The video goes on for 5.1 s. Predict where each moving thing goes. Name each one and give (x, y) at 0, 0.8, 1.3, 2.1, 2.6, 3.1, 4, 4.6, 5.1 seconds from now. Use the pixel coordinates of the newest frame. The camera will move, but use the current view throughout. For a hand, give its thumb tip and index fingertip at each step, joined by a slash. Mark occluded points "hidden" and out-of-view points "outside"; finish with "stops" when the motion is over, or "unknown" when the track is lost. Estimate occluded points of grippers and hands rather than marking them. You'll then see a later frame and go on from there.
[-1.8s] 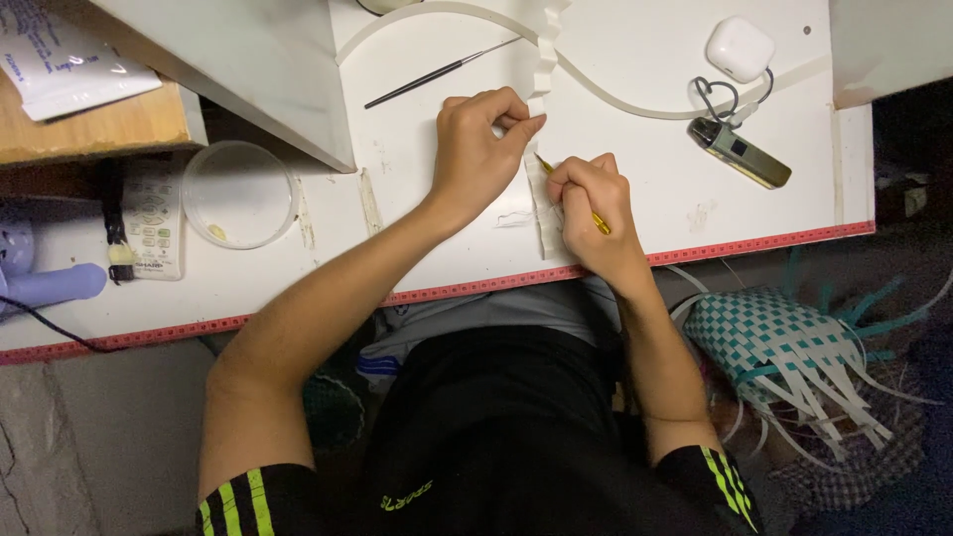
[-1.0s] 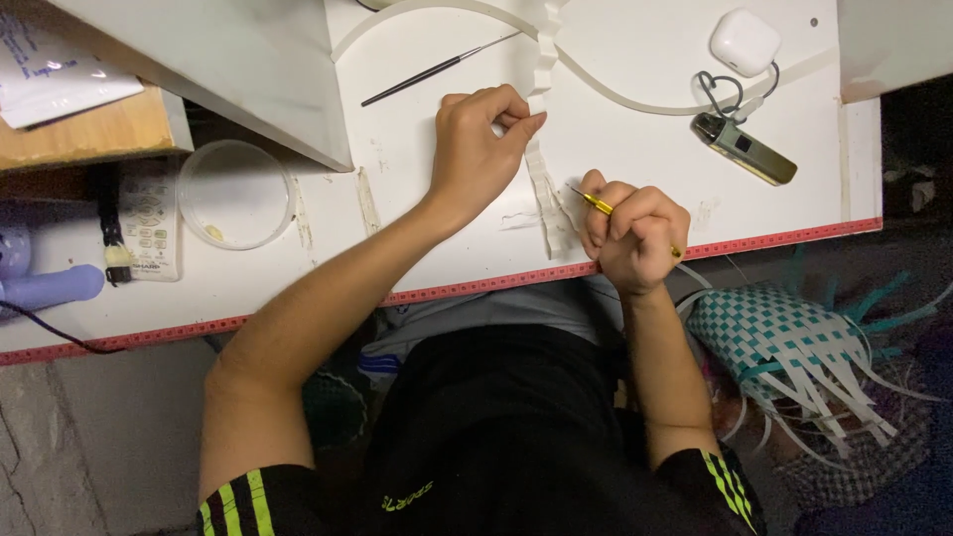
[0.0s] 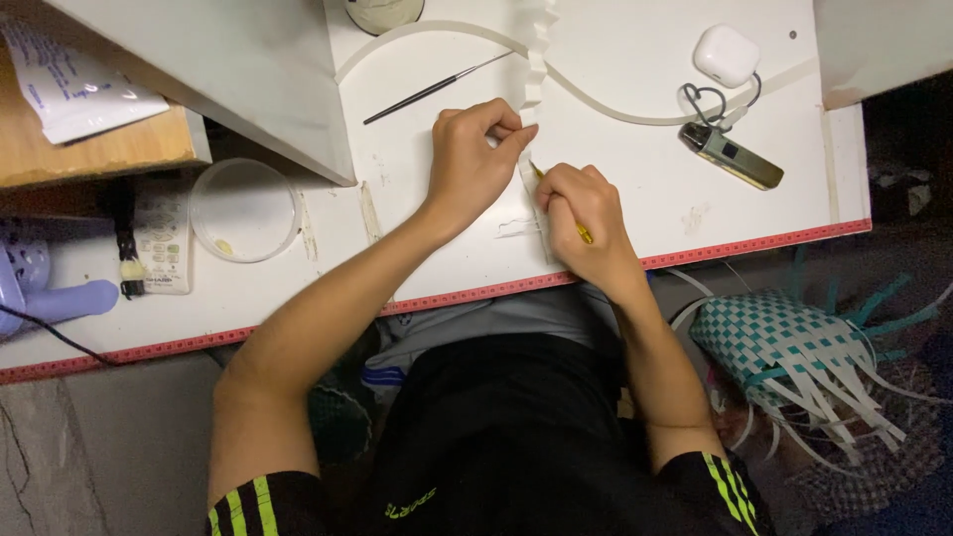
white zigzag-folded plastic strip: (530, 115) (526, 114) (529, 115) (531, 120) (530, 120) (532, 119) (526, 109) (516, 102) (514, 99)
left hand: (535, 128)/(513, 148) (531, 128)/(524, 135) (530, 129)/(526, 134) (535, 134)/(526, 141) (535, 134)/(526, 141) (534, 134)/(527, 140) (532, 123)/(523, 137) (526, 113)/(517, 131) (528, 107)/(512, 130)

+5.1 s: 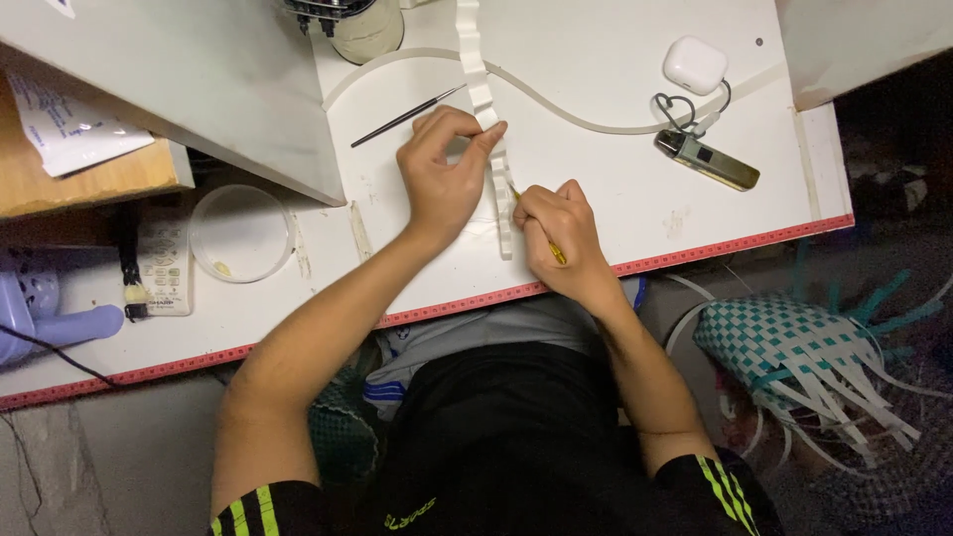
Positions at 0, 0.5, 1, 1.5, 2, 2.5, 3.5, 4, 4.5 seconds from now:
white zigzag-folded plastic strip: (487, 116) (393, 69) (466, 99) (499, 126) (508, 134) stops
yellow craft knife: (542, 228) (541, 230) (550, 223) (556, 210) (540, 214) (535, 212) (534, 216) stops
left hand: (501, 122)/(487, 145) (419, 78)/(407, 94) (480, 108)/(465, 129) (507, 139)/(497, 152) (511, 149)/(501, 164) (510, 150)/(500, 166) (515, 150)/(504, 161) stops
right hand: (536, 218)/(523, 238) (546, 221)/(524, 231) (534, 206)/(524, 226) (556, 205)/(540, 222) (547, 212)/(523, 226) (543, 208)/(521, 223) (527, 208)/(516, 223) stops

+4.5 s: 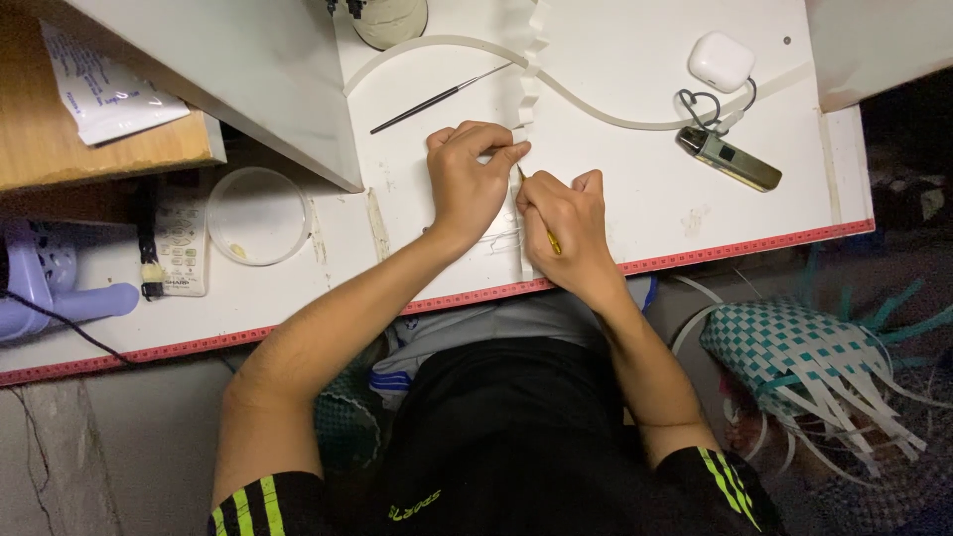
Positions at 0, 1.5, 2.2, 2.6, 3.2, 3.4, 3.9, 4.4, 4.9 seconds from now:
white zigzag-folded plastic strip: (524, 125) (522, 126) (526, 129) (522, 125) (516, 125) (514, 125) (479, 88) (481, 87) (461, 66)
yellow craft knife: (542, 214) (569, 215) (555, 222) (549, 220) (547, 223) (548, 224) (549, 227) stops
left hand: (527, 143)/(515, 151) (531, 139)/(522, 148) (530, 143)/(521, 154) (529, 141)/(515, 156) (522, 138)/(510, 152) (519, 138)/(509, 151) (487, 96)/(476, 119) (492, 95)/(481, 113) (471, 76)/(465, 88)
right hand: (537, 207)/(527, 224) (568, 204)/(557, 230) (552, 212)/(538, 232) (557, 219)/(539, 231) (556, 220)/(537, 232) (557, 221)/(537, 234) (557, 226)/(538, 239) stops

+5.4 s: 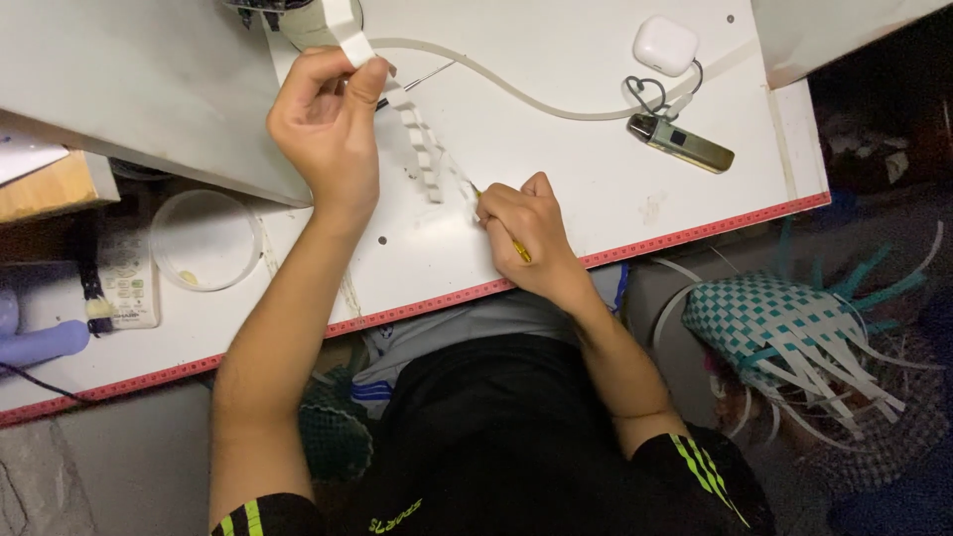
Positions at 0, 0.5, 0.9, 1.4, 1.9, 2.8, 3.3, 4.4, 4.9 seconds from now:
white zigzag-folded plastic strip: (359, 51) (447, 95) (467, 106) (476, 125) (472, 120) (474, 124) (472, 123) (425, 76) (456, 97)
yellow craft knife: (503, 225) (507, 225) (513, 217) (531, 209) (532, 214) (516, 213) (511, 216) (509, 212) (543, 205)
left hand: (377, 59)/(364, 72) (461, 115)/(441, 117) (469, 122)/(470, 119) (481, 145)/(475, 144) (477, 134)/(466, 146) (477, 138)/(467, 152) (475, 138)/(465, 154) (431, 89)/(429, 97) (457, 111)/(456, 117)
right hand: (505, 217)/(488, 230) (511, 217)/(494, 234) (510, 210)/(498, 231) (528, 195)/(511, 218) (533, 208)/(516, 225) (521, 208)/(503, 228) (516, 210)/(497, 228) (516, 208)/(496, 224) (536, 184)/(535, 188)

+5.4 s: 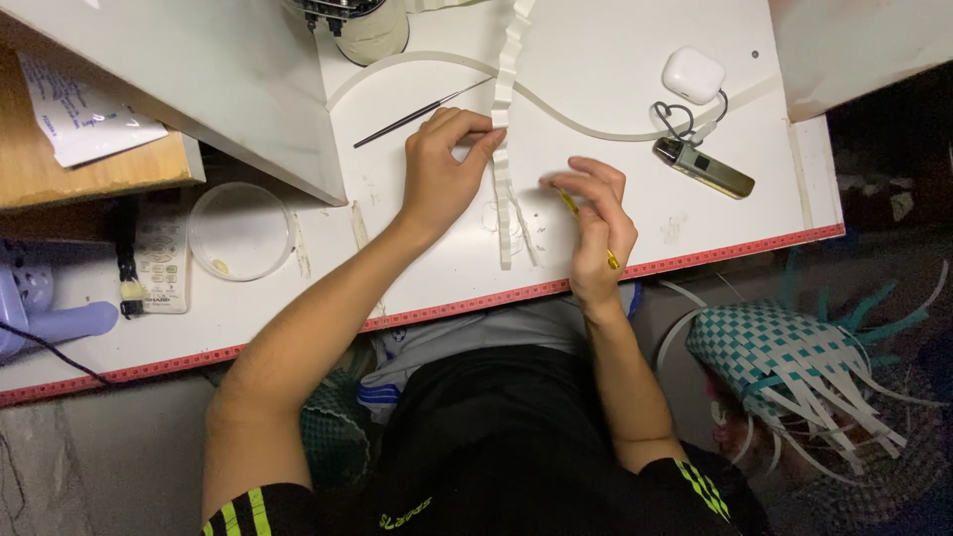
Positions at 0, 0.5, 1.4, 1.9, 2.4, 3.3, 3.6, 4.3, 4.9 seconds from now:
white zigzag-folded plastic strip: (500, 118) (500, 120) (501, 121) (502, 122) (499, 125) (551, 132) stops
yellow craft knife: (582, 220) (588, 228) (584, 229) (583, 230) (589, 248) (592, 251) (575, 233) (568, 224) (570, 226)
left hand: (501, 131)/(499, 136) (502, 134)/(500, 138) (502, 135)/(499, 139) (502, 136)/(499, 139) (502, 139)/(498, 141) (496, 141)/(502, 139) (521, 160)/(528, 145) (531, 205)/(538, 181) (536, 193)/(542, 172)
right hand: (585, 209)/(550, 185) (581, 209)/(542, 199) (576, 210)/(539, 203) (576, 210)/(538, 206) (585, 231)/(543, 224) (552, 274)/(535, 268) (534, 244)/(526, 238) (538, 222)/(516, 210) (546, 219)/(517, 207)

